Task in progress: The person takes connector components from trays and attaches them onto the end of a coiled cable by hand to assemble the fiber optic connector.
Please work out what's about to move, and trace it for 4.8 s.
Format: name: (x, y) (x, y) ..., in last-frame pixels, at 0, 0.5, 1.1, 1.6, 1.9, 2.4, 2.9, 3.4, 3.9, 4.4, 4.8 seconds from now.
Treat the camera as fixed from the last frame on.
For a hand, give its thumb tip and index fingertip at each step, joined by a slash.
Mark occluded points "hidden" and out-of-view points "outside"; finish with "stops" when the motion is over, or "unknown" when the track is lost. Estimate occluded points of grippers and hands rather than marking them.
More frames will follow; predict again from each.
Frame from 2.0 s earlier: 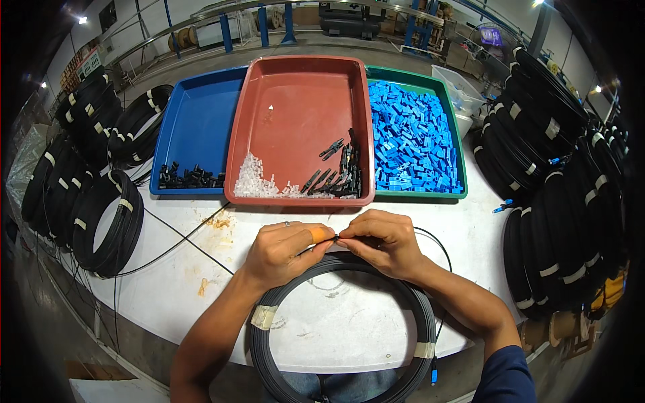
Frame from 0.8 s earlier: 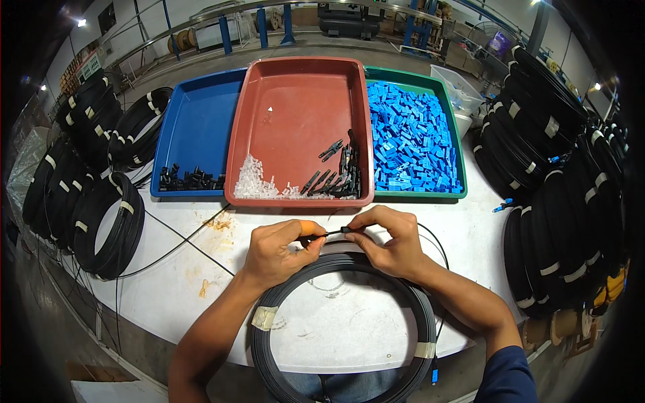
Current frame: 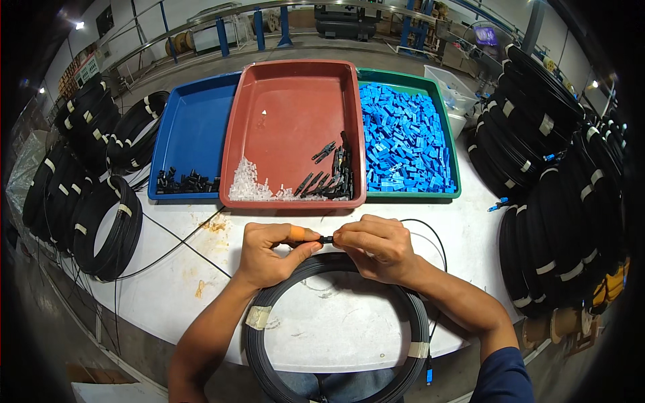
black connector body: (326, 240) (330, 242) (330, 245) (332, 245) (329, 243) (318, 244) (329, 245) (333, 252) (333, 252) (336, 216) (337, 217)
small clear plastic cap: hidden hidden hidden hidden hidden hidden hidden hidden (259, 169) (308, 206) (318, 218)
left hand: (316, 247)/(316, 238) (319, 251)/(319, 247) (321, 253)/(321, 249) (324, 256)/(325, 248) (321, 252)/(306, 203) (309, 248)/(285, 205) (243, 179)/(243, 173) (252, 184)/(253, 178) (257, 167)/(257, 165) (308, 210)/(305, 202) (309, 223)/(289, 183)
right hand: (343, 243)/(338, 240) (342, 246)/(339, 238) (340, 246)/(338, 240) (338, 248)/(337, 240) (340, 245)/(334, 237) (354, 256)/(320, 242) (346, 250)/(331, 232) (349, 255)/(340, 243) (349, 255)/(341, 245) (352, 224)/(347, 214) (357, 225)/(352, 213)

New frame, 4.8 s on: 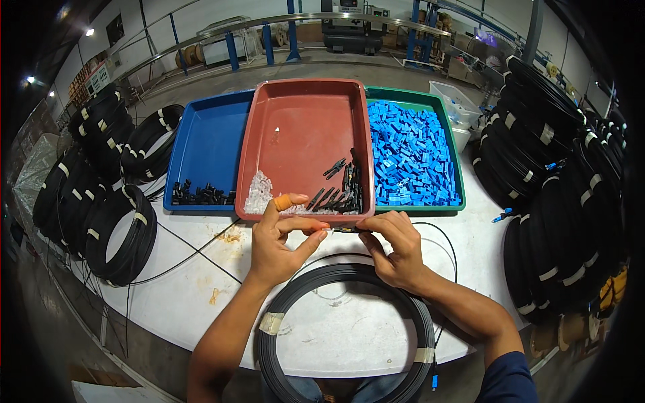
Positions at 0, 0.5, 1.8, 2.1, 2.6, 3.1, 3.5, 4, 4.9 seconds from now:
coiled black fiber cable: (345, 272) (343, 272) (344, 272) (344, 272) (344, 273) (345, 272) (350, 276) (355, 289) (355, 274)
black connector body: (347, 229) (343, 234) (342, 257) (342, 258) (340, 258) (340, 255) (320, 255) (313, 264) (326, 251)
small clear plastic cap: (329, 230) (328, 234) (327, 264) (328, 266) (328, 265) (326, 262) (308, 256) (302, 265) (313, 251)
left hand: (320, 234)/(302, 197) (323, 240)/(306, 207) (335, 278)/(317, 221) (338, 280)/(322, 222) (337, 282)/(321, 225) (336, 277)/(322, 223) (303, 238)/(291, 201) (401, 190)/(410, 184) (379, 193)/(384, 175)
right hand: (365, 236)/(361, 225) (362, 239)/(358, 230) (354, 255)/(356, 253) (355, 254)/(356, 251) (355, 254)/(355, 251) (354, 252)/(354, 250) (332, 254)/(330, 250) (328, 264)/(328, 257) (339, 254)/(332, 246)

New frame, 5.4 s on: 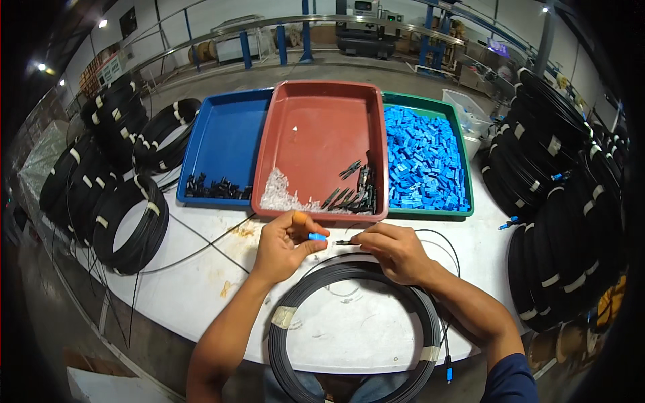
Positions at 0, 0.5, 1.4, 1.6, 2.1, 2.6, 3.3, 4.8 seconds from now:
black connector body: (345, 243) (343, 249) (343, 251) (342, 250) (353, 240) (352, 242) (353, 254) (352, 261)
blue connector housing: (317, 238) (326, 249) (326, 251) (324, 250) (326, 247) (321, 242) (335, 258) (334, 265)
left hand: (325, 246)/(316, 230) (334, 256)/(334, 244) (334, 257)/(335, 246) (334, 257)/(334, 244) (335, 256)/(320, 216) (333, 253)/(308, 205) (343, 274)/(339, 233) (341, 272)/(335, 230)
right hand: (371, 251)/(353, 241) (370, 257)/(348, 248) (368, 260)/(341, 245) (369, 260)/(341, 247) (370, 251)/(351, 233) (366, 246)/(368, 213) (359, 256)/(362, 251) (368, 261)/(368, 262)

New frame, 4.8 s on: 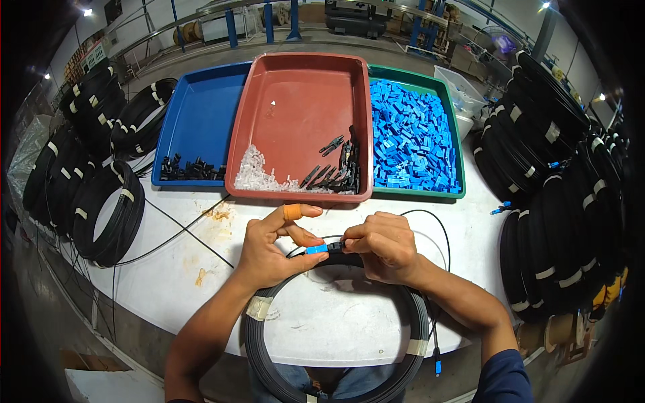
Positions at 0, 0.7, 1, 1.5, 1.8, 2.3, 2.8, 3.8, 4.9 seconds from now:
left hand: (324, 258)/(317, 212) (324, 257)/(319, 215) (325, 257)/(322, 215) (327, 247)/(325, 220) (325, 249)/(323, 241) (326, 254)/(322, 251) (325, 251)/(323, 247) stops
right hand: (353, 245)/(354, 247) (355, 244)/(357, 247) (355, 245)/(357, 248) (349, 241)/(351, 242) (350, 246)/(345, 242) (349, 245)/(342, 241) (345, 243)/(341, 240) (341, 245)/(340, 238) (342, 243)/(341, 234)

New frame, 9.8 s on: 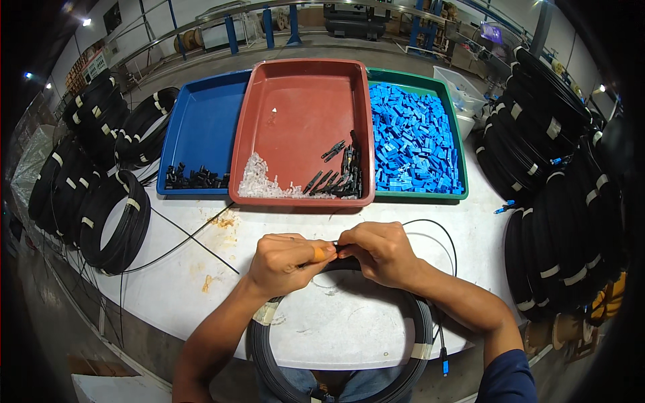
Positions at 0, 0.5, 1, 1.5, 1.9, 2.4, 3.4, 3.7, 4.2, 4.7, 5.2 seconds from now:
left hand: (331, 257)/(328, 255) (331, 259)/(326, 259) (332, 257)/(327, 256) (332, 259)/(329, 258) (330, 256)/(328, 252) (330, 255)/(325, 253) (329, 252)/(327, 248) (334, 257)/(329, 254) (332, 256)/(330, 252) (330, 252)/(308, 205) (332, 257)/(331, 219)

